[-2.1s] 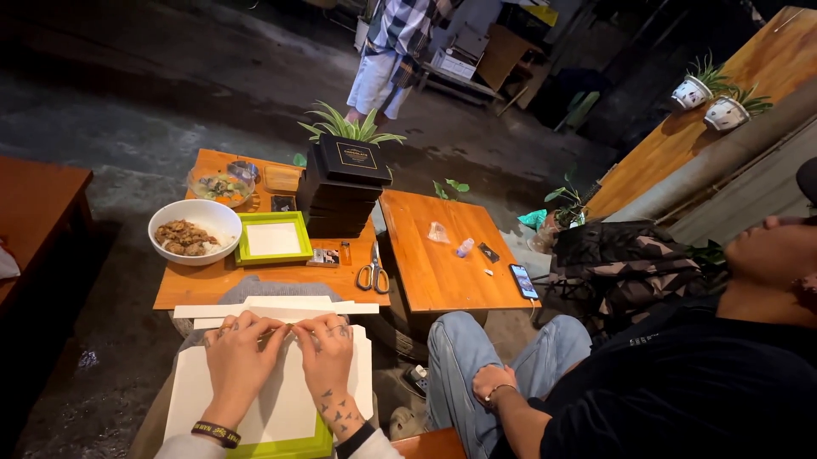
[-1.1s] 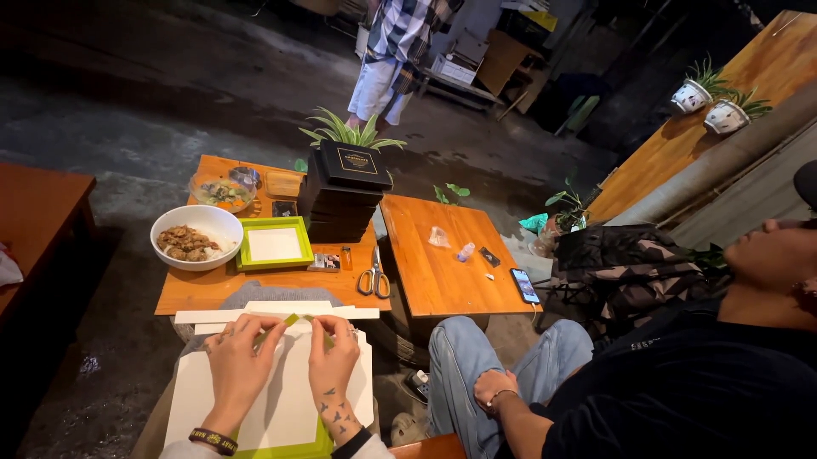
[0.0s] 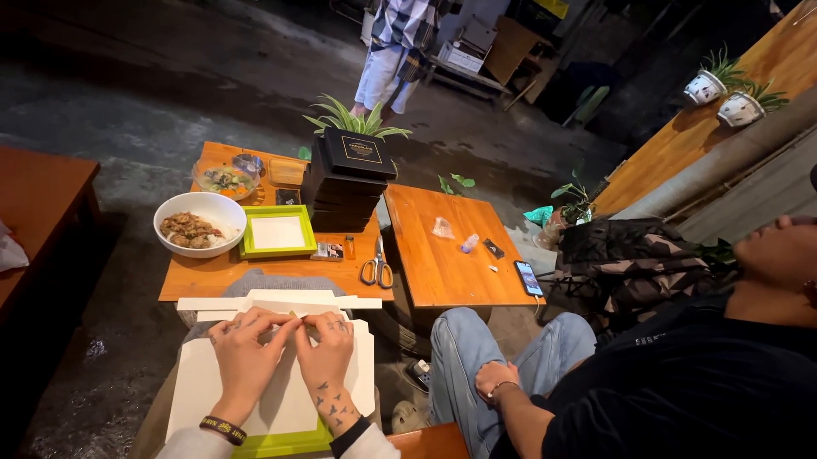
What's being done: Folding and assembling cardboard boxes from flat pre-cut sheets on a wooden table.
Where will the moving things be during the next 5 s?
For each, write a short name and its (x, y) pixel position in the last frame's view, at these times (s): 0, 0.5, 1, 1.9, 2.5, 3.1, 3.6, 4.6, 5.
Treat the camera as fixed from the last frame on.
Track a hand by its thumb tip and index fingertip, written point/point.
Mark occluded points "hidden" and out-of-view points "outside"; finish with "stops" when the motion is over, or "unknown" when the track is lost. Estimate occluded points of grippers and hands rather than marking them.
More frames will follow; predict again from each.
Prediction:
left hand: (293, 322)/(294, 328) (290, 321)/(296, 327) (291, 323)/(293, 327) (284, 326)/(289, 333) (285, 332)/(284, 330) (288, 334)/(288, 331) (290, 331)/(286, 330) (290, 334)/(292, 334) (282, 337)/(293, 339)
right hand: (302, 321)/(302, 325) (303, 324)/(300, 326) (304, 325)/(302, 326) (301, 331)/(315, 326) (302, 331)/(318, 324) (299, 332)/(318, 326) (298, 335)/(315, 331) (310, 343)/(302, 342) (310, 342)/(306, 339)

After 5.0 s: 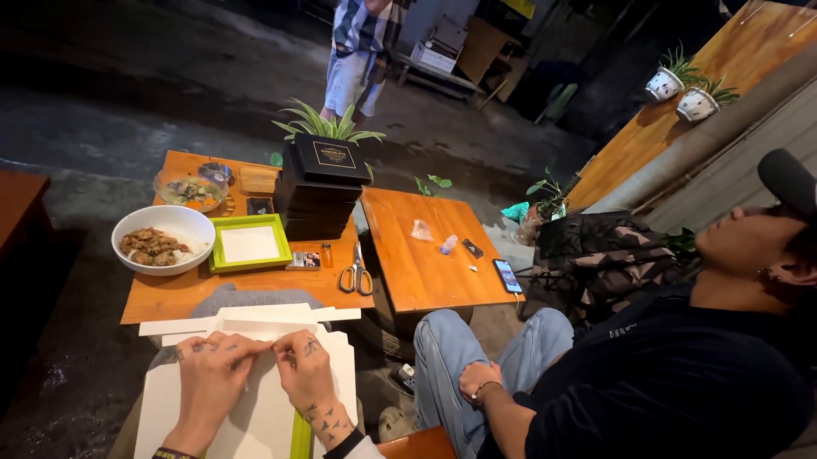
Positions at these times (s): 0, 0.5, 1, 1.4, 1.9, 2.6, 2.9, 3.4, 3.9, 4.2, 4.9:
green and white cardboard box tray: (259, 416) (262, 411) (254, 419) (261, 422) (259, 432) (255, 431) (258, 426) (261, 424) (259, 436) (260, 441) (258, 451)
left hand: (254, 348)/(267, 349) (250, 354)/(267, 349) (256, 353)/(255, 346) (249, 361)/(252, 357) (250, 373)/(245, 379) (241, 394)/(207, 370) (238, 392)/(192, 367) (244, 389)/(223, 370) (235, 395)/(197, 393) (232, 399)/(208, 401) (219, 410)/(179, 420)
right hand: (285, 351)/(280, 349) (277, 346)/(282, 343) (272, 350)/(277, 344) (272, 352)/(273, 353) (270, 371)/(270, 375) (265, 388)/(272, 397) (268, 385)/(293, 369) (284, 380)/(315, 341) (297, 380)/(322, 362) (303, 381)/(317, 374) (307, 388)/(318, 390)

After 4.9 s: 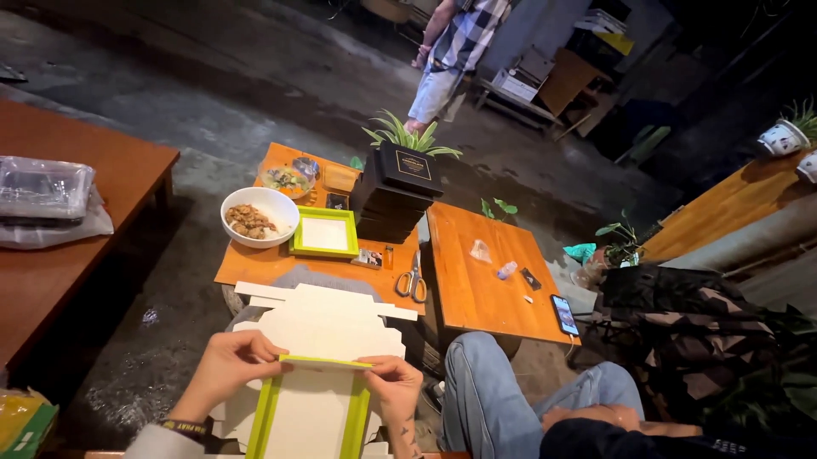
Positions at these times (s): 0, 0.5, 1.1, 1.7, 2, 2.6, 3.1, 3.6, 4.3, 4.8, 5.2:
green and white cardboard box tray: (310, 414) (317, 387) (323, 386) (319, 393) (322, 387) (345, 379) (346, 378) (349, 375) (348, 379) (312, 383) (310, 387)
left hand: (285, 369)/(254, 368) (291, 343)/(293, 330) (289, 359)/(295, 341) (307, 347)/(301, 340) (326, 338)/(318, 331) (306, 345)/(341, 328) (320, 347)/(342, 329) (312, 350)/(346, 327) (321, 351)/(344, 332) (320, 326)/(325, 318) (319, 336)/(324, 321)
right hand: (360, 370)/(370, 374) (363, 347)/(364, 334) (361, 334)/(357, 336) (347, 346)/(354, 337) (343, 331)/(347, 326) (355, 341)/(366, 314) (360, 339)/(359, 315) (364, 334)/(361, 332) (363, 331)/(367, 317) (360, 353)/(372, 352) (349, 343)/(345, 335)

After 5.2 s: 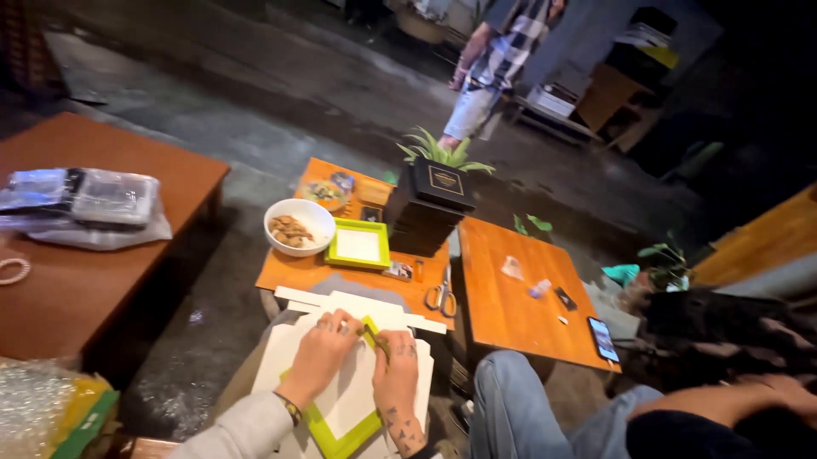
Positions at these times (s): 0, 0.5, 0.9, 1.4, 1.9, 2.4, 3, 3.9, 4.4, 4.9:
green and white cardboard box tray: (342, 389) (347, 377) (345, 378) (350, 388) (347, 385) (346, 386) (345, 386) (345, 386) (362, 388) (368, 312)
left hand: (352, 340)/(358, 326) (352, 344)/(356, 335) (345, 340)/(350, 336) (340, 342)/(350, 336) (344, 343)/(354, 334) (343, 346)/(355, 333) (354, 345)/(357, 337) (337, 336)/(357, 316) (348, 332)/(353, 319) (326, 274)/(319, 260)
right hand: (380, 349)/(377, 341) (368, 345)/(369, 339) (370, 345)/(371, 333) (371, 348)/(370, 333) (371, 343)/(372, 333) (368, 348)/(370, 332) (367, 355)/(366, 333) (393, 373)/(393, 351) (420, 366)/(416, 353) (410, 330)/(419, 319)

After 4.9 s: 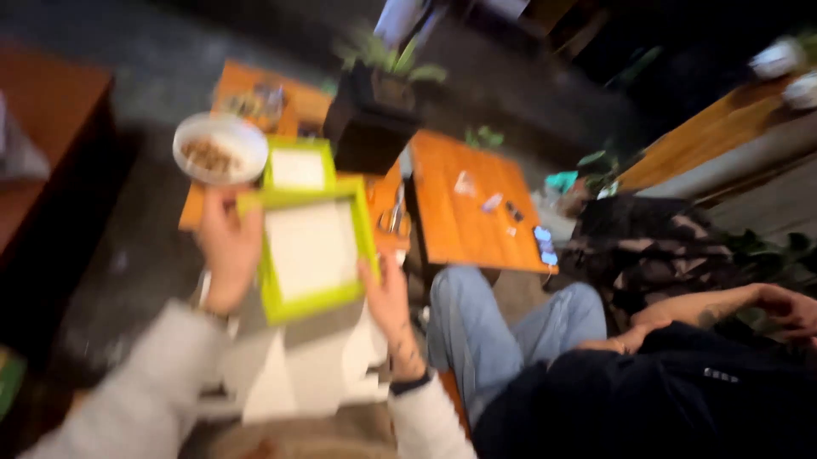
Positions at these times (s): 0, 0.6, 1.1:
green and white cardboard box tray: (313, 249) (332, 211) (368, 169)
left hand: (256, 209)/(244, 193) (311, 231)/(277, 215) (266, 178)/(223, 148)
right hand: (363, 263)/(371, 250) (350, 236)/(364, 225) (390, 187)/(404, 173)

